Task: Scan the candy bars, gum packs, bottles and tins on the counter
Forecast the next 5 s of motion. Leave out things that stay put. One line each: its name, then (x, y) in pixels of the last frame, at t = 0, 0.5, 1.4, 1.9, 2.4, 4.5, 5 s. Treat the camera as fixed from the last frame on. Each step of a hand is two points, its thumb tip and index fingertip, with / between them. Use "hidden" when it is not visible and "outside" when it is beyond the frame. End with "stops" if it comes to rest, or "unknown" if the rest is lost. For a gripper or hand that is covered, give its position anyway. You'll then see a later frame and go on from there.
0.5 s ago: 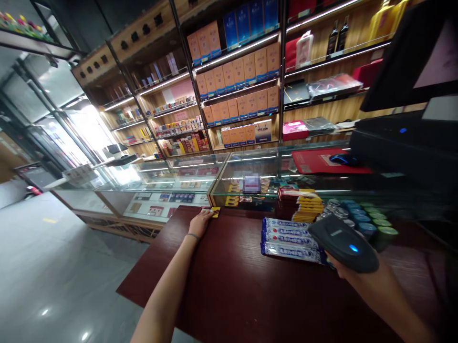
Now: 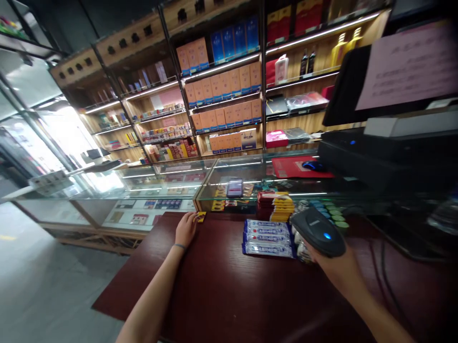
black handheld barcode scanner: (319, 232) (355, 219) (350, 221) (334, 226) (290, 243) hidden (313, 234)
red and yellow candy bar: (274, 195) (274, 195) (282, 199) (233, 214) (222, 212) (197, 213) (197, 214)
left hand: (196, 220)/(199, 215) (263, 207)/(269, 199) (276, 208)/(283, 201) (230, 217)/(225, 215) (220, 217)/(216, 218) (196, 223)/(201, 219) (202, 220)/(206, 212)
right hand: (303, 241)/(311, 234) (338, 225)/(341, 219) (333, 227)/(339, 221) (320, 234)/(331, 226) (285, 257)/(282, 240) unknown

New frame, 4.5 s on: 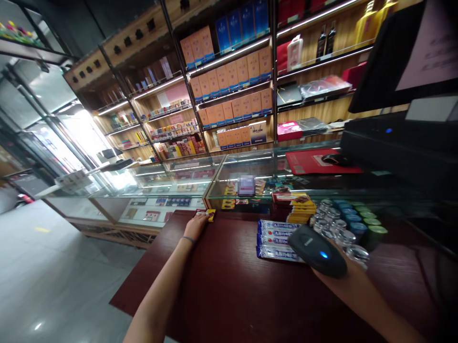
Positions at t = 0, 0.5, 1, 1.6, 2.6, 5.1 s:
black handheld barcode scanner: hidden (342, 240) (410, 226) hidden hidden (334, 247)
red and yellow candy bar: (291, 197) (291, 197) (291, 197) (300, 199) (234, 215) (207, 211)
left hand: (207, 221)/(212, 217) (213, 219)/(217, 211) (294, 212)/(292, 205) (301, 213)/(310, 208) (232, 219)/(228, 220) (205, 221)/(212, 216)

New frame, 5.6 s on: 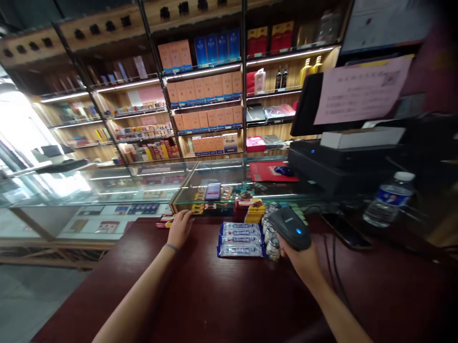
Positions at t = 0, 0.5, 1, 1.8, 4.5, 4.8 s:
black handheld barcode scanner: (291, 228) (306, 222) (306, 222) (266, 237) (283, 232) (305, 224)
red and yellow candy bar: (250, 202) (250, 202) (254, 205) (200, 219) (172, 217) (170, 217)
left hand: (192, 219)/(194, 213) (251, 213)/(260, 202) (253, 214)/(261, 209) (198, 223)/(194, 224) (175, 224)/(179, 216) (212, 219)/(216, 210)
right hand: (275, 236)/(280, 233) (291, 227)/(298, 229) (291, 228)/(295, 224) (260, 246)/(263, 236) (273, 238)/(279, 241) (287, 230)/(295, 240)

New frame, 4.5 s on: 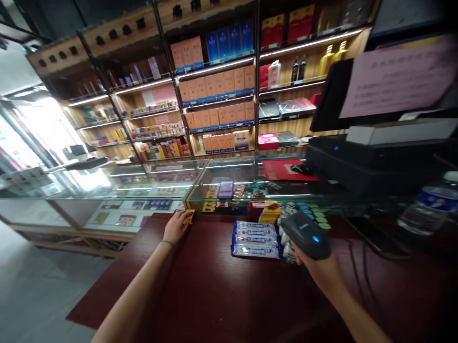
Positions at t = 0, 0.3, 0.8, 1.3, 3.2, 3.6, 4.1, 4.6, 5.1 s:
black handheld barcode scanner: (306, 235) (334, 228) (344, 223) (342, 225) (289, 241) hidden hidden hidden (331, 224)
red and yellow candy bar: (263, 204) (263, 204) (263, 204) (266, 209) (192, 206) (182, 207) (186, 213) (188, 211) (184, 212)
left hand: (190, 220)/(194, 213) (227, 217)/(231, 209) (268, 216)/(277, 205) (257, 220)/(260, 212) (188, 211)/(186, 209) (174, 214)/(175, 207) (184, 221)/(191, 214) (185, 221)/(191, 213) (229, 218)/(233, 207)
right hand: (295, 240)/(301, 244) (312, 233)/(320, 244) (323, 228)/(332, 241) (321, 230)/(327, 236) (277, 248)/(282, 252) unknown

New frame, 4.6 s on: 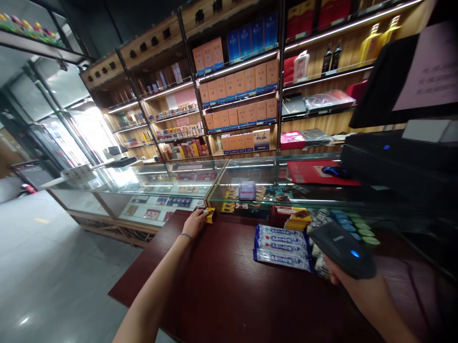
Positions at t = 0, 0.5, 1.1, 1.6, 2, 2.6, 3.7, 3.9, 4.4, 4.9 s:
black handheld barcode scanner: hidden (381, 239) (390, 237) (382, 239) (338, 247) (291, 266) (322, 251) (321, 250) (320, 250) (326, 250)
red and yellow candy bar: (292, 211) (292, 211) (299, 212) (291, 216) (241, 217) (232, 218) (206, 210) stops
left hand: (204, 219)/(211, 213) (250, 220)/(254, 210) (295, 224)/(308, 215) (277, 228)/(284, 219) (239, 221)/(235, 218) (231, 222)/(227, 220) (198, 216)/(201, 209) (197, 220)/(206, 213) (201, 219)/(210, 212) (203, 218)/(210, 212)

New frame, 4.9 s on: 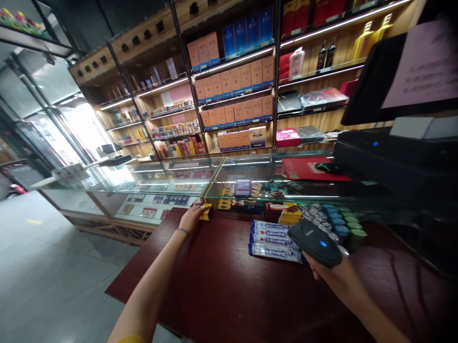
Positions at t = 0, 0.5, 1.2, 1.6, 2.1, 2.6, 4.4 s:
black handheld barcode scanner: (316, 242) (371, 231) (379, 227) (375, 227) (352, 233) hidden (298, 249)
red and yellow candy bar: (283, 207) (283, 207) (283, 207) (288, 208) (244, 215) (231, 215) (201, 208)
left hand: (199, 215)/(206, 209) (233, 215)/(237, 207) (283, 221)/(298, 209) (284, 221)/(293, 216) (242, 219)/(238, 216) (229, 220)/(225, 219) (196, 217)/(199, 213)
right hand: (302, 249)/(312, 262) (346, 236)/(354, 255) (356, 233)/(367, 251) (353, 235)/(360, 247) (333, 242)/(336, 247) unknown

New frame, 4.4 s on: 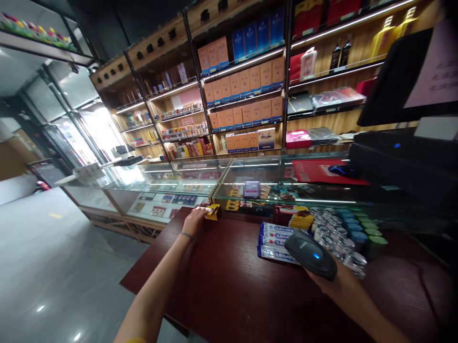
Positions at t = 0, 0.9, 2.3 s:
black handheld barcode scanner: (311, 253) (331, 248) (390, 236)
left hand: (205, 217)/(209, 213) (215, 215)/(217, 207) (285, 222)/(294, 216)
right hand: (307, 263)/(304, 250) (319, 254)/(317, 251) (366, 242)/(377, 257)

